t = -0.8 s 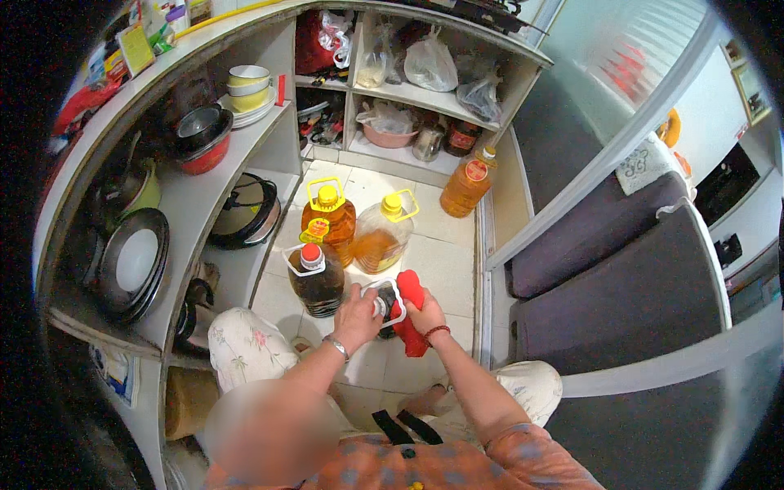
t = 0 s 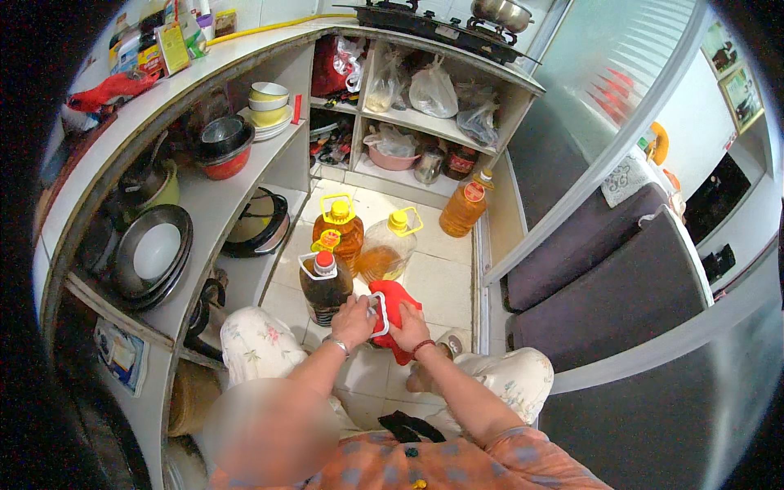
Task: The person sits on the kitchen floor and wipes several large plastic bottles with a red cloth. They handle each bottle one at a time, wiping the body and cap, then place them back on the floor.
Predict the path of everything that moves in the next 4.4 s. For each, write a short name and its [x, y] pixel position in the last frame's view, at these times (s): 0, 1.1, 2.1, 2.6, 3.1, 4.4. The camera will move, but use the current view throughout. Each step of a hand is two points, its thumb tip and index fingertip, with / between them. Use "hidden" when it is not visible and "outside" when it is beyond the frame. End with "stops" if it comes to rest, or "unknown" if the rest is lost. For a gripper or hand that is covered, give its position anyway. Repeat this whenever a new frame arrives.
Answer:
red cloth: [394, 312] [392, 310] [422, 334] [420, 319] [416, 310] [416, 312]
dark plastic bottle with red cap and white handle: [382, 323] [378, 325] [388, 311] stops
left hand: [375, 319]/[366, 306] [376, 323]/[366, 304] [387, 304]/[373, 283] [389, 309]/[382, 315] [384, 307]/[384, 306] [391, 328]/[387, 333]
right hand: [387, 324]/[400, 304] [388, 319]/[389, 292] [415, 319]/[413, 317] [410, 306]/[415, 294] [414, 299]/[416, 288] [410, 307]/[419, 291]

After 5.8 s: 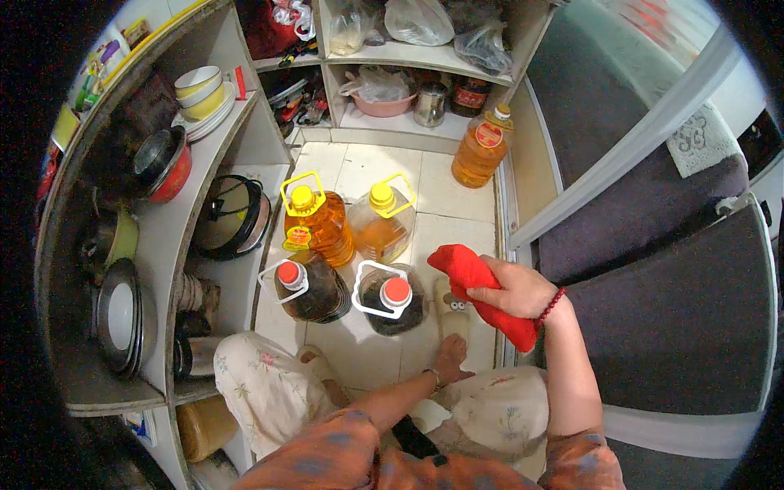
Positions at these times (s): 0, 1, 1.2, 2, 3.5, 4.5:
red cloth: [480, 292] [466, 300] [481, 304] [391, 276] [372, 289] [398, 303]
dark plastic bottle with red cap and white handle: [393, 299] [393, 299] [393, 299] [393, 299] [366, 340] [366, 317]
left hand: [470, 376]/[459, 353] [466, 356]/[459, 349] [471, 347]/[468, 356] [391, 273]/[390, 252] [364, 366]/[369, 355] [395, 332]/[395, 326]
right hand: [469, 292]/[476, 270] [452, 297]/[457, 275] [462, 298]/[464, 276] [395, 290]/[406, 266] [365, 314]/[373, 294] [408, 290]/[398, 294]

